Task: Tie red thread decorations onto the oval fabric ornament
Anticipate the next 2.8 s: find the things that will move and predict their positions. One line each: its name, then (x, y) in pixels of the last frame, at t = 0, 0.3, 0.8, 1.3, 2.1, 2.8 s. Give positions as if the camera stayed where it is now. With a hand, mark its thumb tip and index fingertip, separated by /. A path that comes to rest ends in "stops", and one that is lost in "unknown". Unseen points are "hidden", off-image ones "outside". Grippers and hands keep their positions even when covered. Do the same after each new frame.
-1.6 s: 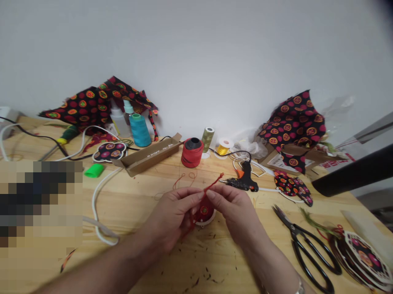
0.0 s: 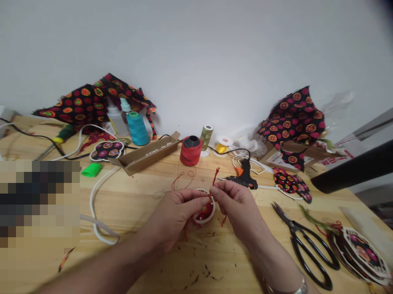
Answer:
left hand: (212, 199)/(216, 202) (213, 198)/(216, 200) (211, 196)/(214, 201) (206, 191)/(207, 191) (213, 208)/(217, 216) (206, 195)/(204, 187)

